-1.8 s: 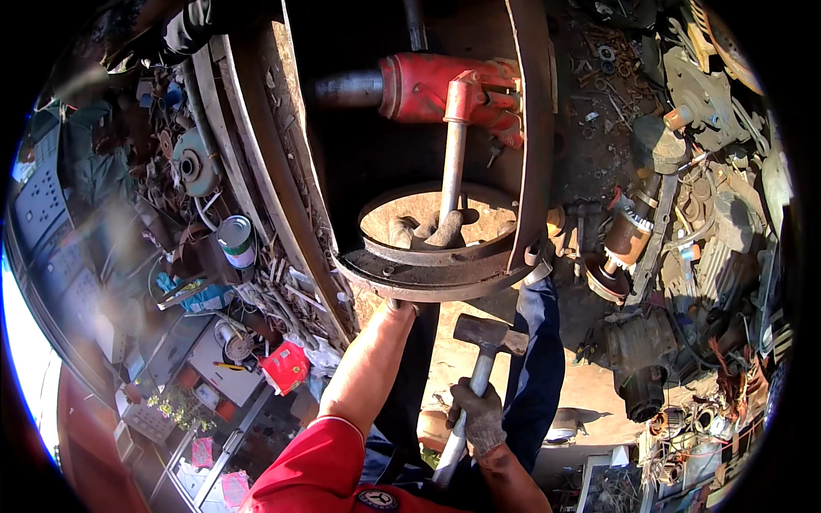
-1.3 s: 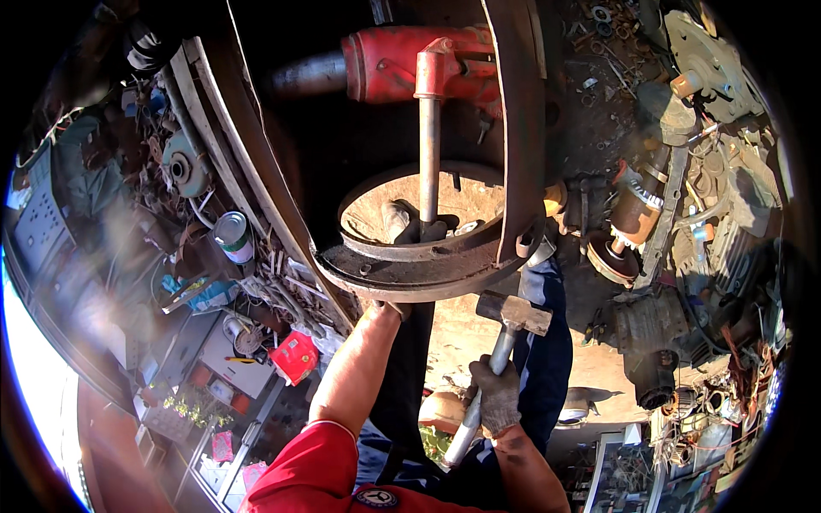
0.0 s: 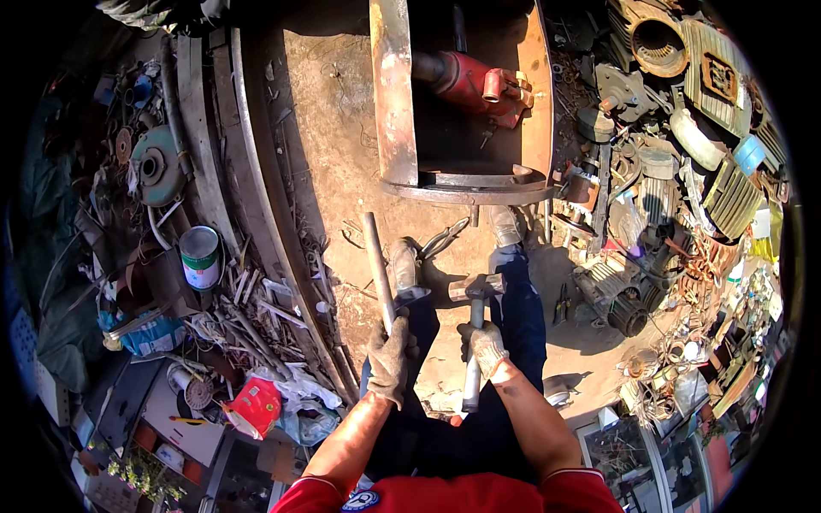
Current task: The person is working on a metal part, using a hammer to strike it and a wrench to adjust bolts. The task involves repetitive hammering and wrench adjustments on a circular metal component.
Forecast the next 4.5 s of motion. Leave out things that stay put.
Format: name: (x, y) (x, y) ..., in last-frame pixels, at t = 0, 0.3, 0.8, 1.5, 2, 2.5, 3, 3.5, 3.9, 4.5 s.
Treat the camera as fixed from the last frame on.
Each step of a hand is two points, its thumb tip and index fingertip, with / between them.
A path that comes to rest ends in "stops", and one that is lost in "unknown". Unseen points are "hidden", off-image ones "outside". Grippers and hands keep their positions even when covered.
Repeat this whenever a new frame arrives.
sledgehammer with steel handle: (476, 323) (458, 342) (487, 323) (511, 308) (521, 309) (496, 289) (464, 278) (489, 270) (506, 287) (483, 248)
steel pipe jack handle: (381, 280) (324, 285) (386, 286) (325, 168) (423, 300) (382, 237) stops
small ball-peen hammer: (548, 218) (548, 218) (548, 218) (548, 218) (548, 218) (548, 218) (556, 211) (552, 217) (605, 245) (453, 71)
left hand: (406, 318)/(410, 313) (340, 329)/(355, 327) (441, 326)/(439, 322) (409, 182)/(407, 195) (447, 333)/(434, 326) (501, 320)/(500, 325) (479, 296)/(483, 298) (506, 291)/(506, 288) (527, 297)/(526, 299) (510, 263)/(510, 260)
right hand: (462, 326)/(466, 333) (442, 350)/(450, 351) (471, 326)/(475, 333) (501, 313)/(502, 320) (508, 309)/(508, 315) (485, 283)/(482, 289) (542, 203)/(550, 196) (544, 189)/(548, 188) (593, 246)/(591, 236) (493, 117)/(478, 99)

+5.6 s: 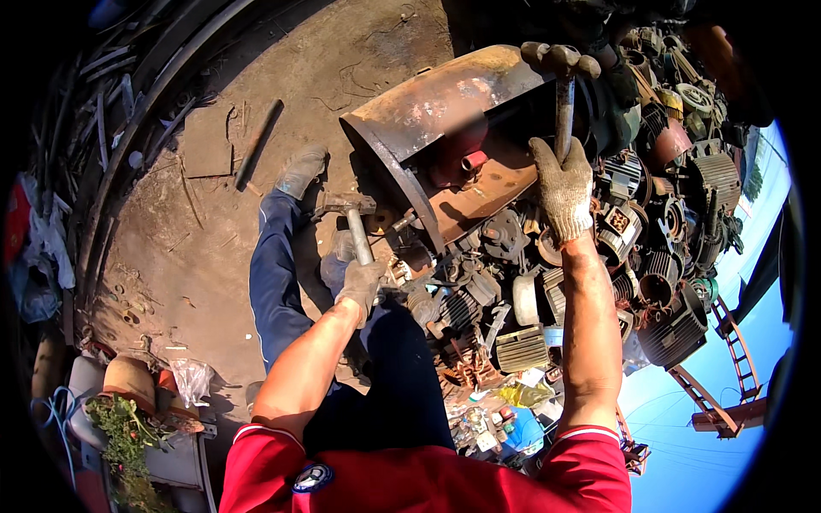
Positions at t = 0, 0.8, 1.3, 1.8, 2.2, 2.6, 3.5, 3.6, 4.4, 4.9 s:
sledgehammer with steel handle: (361, 244) (364, 228) (525, 147) (693, 142) (647, 218) (436, 365) (465, 334) (502, 282) (590, 186) (420, 365)
small ball-peen hammer: (564, 118) (265, 11) stops
left hand: (382, 265)/(379, 268) (408, 330)/(386, 308) (367, 257)/(356, 244) (388, 272)/(381, 257) (363, 280)/(352, 269) (342, 238)/(324, 205) (414, 191)/(404, 146) (436, 195)/(421, 150) (422, 190)/(400, 144) (405, 188)/(395, 145)
right hand: (535, 141)/(548, 156) (328, 231)/(345, 219) (497, 129)/(513, 137) (680, 86)/(668, 57) (621, 208)/(623, 195) (427, 360)/(433, 357) (453, 323)/(458, 309) (485, 275)/(490, 260) (555, 181)/(563, 162) (411, 356)/(415, 354)

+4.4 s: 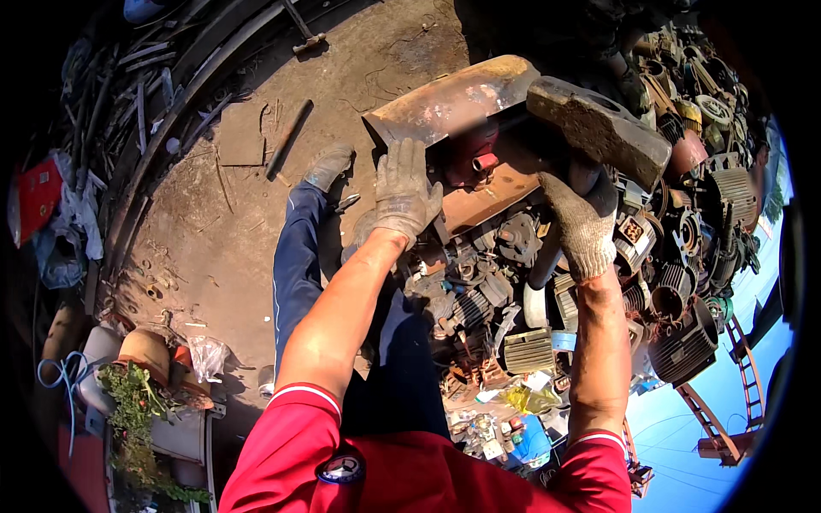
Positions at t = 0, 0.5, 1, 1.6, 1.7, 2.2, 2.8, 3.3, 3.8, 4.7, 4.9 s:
sledgehammer with steel handle: (580, 186) (425, 356) (368, 362) (397, 350) (405, 345) (398, 317) (384, 324) (486, 190) (484, 168) (488, 203) (478, 169)
small ball-peen hammer: (298, 22) (298, 22) (298, 22) (298, 22) (298, 22) (298, 22) (275, 84) (413, 96) (412, 120) (327, 135) (281, 140)
left hand: (437, 187)/(420, 144) (422, 184)/(415, 145) (415, 170)/(412, 137) (486, 134)/(498, 94) (460, 149)/(478, 112) (294, 34)/(313, 16) (276, 99)/(269, 100) (419, 137)/(399, 134) (420, 155)/(406, 158) (333, 166)/(321, 174) (282, 175)/(275, 177)
right hand: (545, 179)/(558, 164) (417, 345)/(421, 345) (365, 350)/(364, 356) (391, 341)/(387, 340) (400, 336)/(396, 335) (384, 316)/(383, 311) (371, 317)/(368, 315) (496, 167)/(487, 170) (496, 157)/(483, 162) (481, 192)/(483, 200) (478, 174)/(483, 171)

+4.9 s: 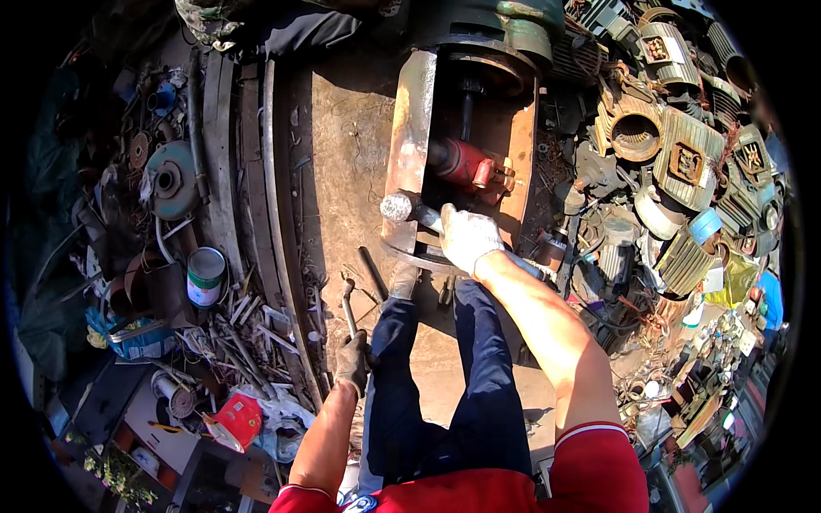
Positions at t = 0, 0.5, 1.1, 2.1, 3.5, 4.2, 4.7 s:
sledgehammer with steel handle: (443, 227) (433, 108) (424, 35) (338, 134) (414, 114) (354, 122) (420, 81)
small ball-peen hammer: (349, 314) (326, 357) (368, 371) (391, 397) (378, 379) (397, 386) (401, 383)
left hand: (364, 333)/(363, 336) (345, 367)/(348, 367) (390, 379)/(391, 377) (413, 405)/(414, 402) (399, 386)/(399, 386) (421, 398)/(420, 396) (423, 391)/(422, 389)
right hand: (445, 232)/(449, 221) (425, 123)/(440, 104) (403, 58)/(413, 35) (339, 158)/(349, 135) (412, 136)/(413, 112) (365, 142)/(360, 124) (425, 101)/(418, 74)

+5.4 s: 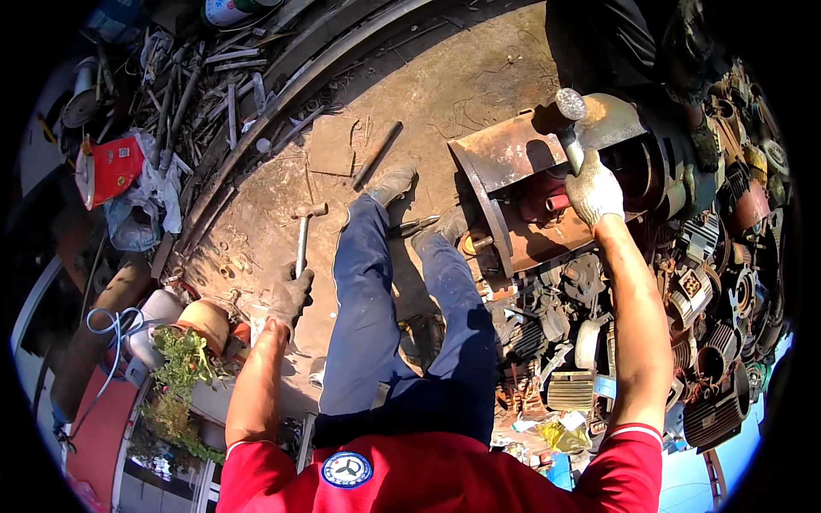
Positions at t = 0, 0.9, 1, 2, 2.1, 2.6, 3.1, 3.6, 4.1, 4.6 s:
sledgehammer with steel handle: (575, 154) (422, 318) (424, 315) (423, 297) stops
small ball-peen hammer: (303, 244) (366, 108) stops
black-handled pliers: (414, 227) (414, 227) (414, 227) (478, 208) (484, 213) (492, 192) (507, 193) (509, 195) (505, 191) (501, 185)
left hand: (312, 269)/(306, 262) (371, 190)/(379, 172) (382, 198)/(390, 181) (472, 216)/(467, 207) (476, 220)/(470, 212) (492, 189)/(492, 183) (488, 191)/(491, 182) (464, 224)/(488, 193) (472, 220)/(487, 201) (443, 185)/(450, 181)
right hand: (581, 173)/(592, 156) (414, 318)/(414, 323) (416, 312)/(415, 317) (464, 219)/(457, 222) (463, 223)/(463, 225) (491, 202)/(492, 191) (477, 197)/(486, 191) (492, 194)/(497, 184) (498, 192)/(501, 181) (488, 188)/(491, 176)

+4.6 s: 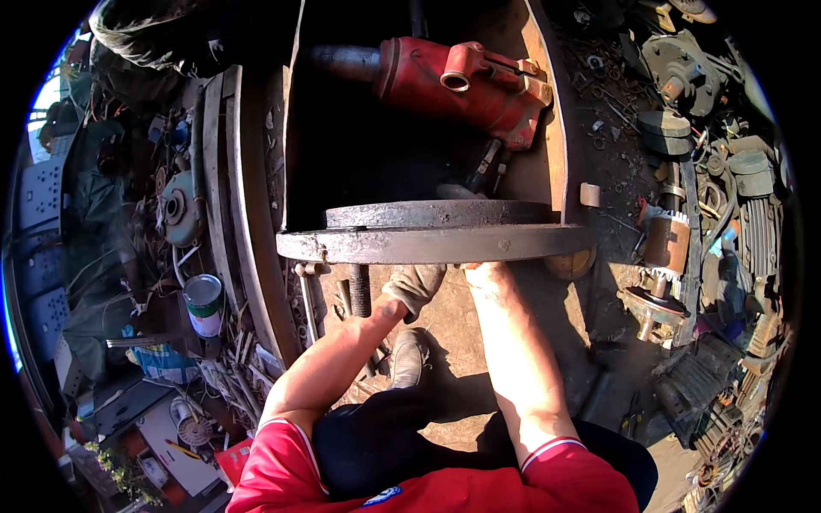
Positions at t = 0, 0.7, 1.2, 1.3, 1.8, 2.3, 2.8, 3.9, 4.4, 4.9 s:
black-handled pliers: (482, 172) (478, 169) (489, 163) (447, 169) (477, 162) (471, 206) (488, 268) (481, 293) (486, 223) (493, 182)
left hand: (443, 262)/(446, 248) (435, 231)/(447, 240) (461, 214)/(470, 231) (405, 211)/(436, 232) (435, 231)/(438, 226) (458, 230)/(462, 207) (484, 182)/(477, 178) (501, 141)/(497, 138) (465, 171)/(469, 172) (489, 175)/(492, 181)
right hand: (473, 196)/(455, 184) (473, 199)/(451, 188) (462, 185)/(464, 176) (444, 203)/(428, 195) (456, 179)/(443, 172) (461, 173)/(454, 173) (465, 279)/(471, 273) (461, 302)/(471, 291) (441, 247)/(452, 238) (482, 212)/(471, 199)

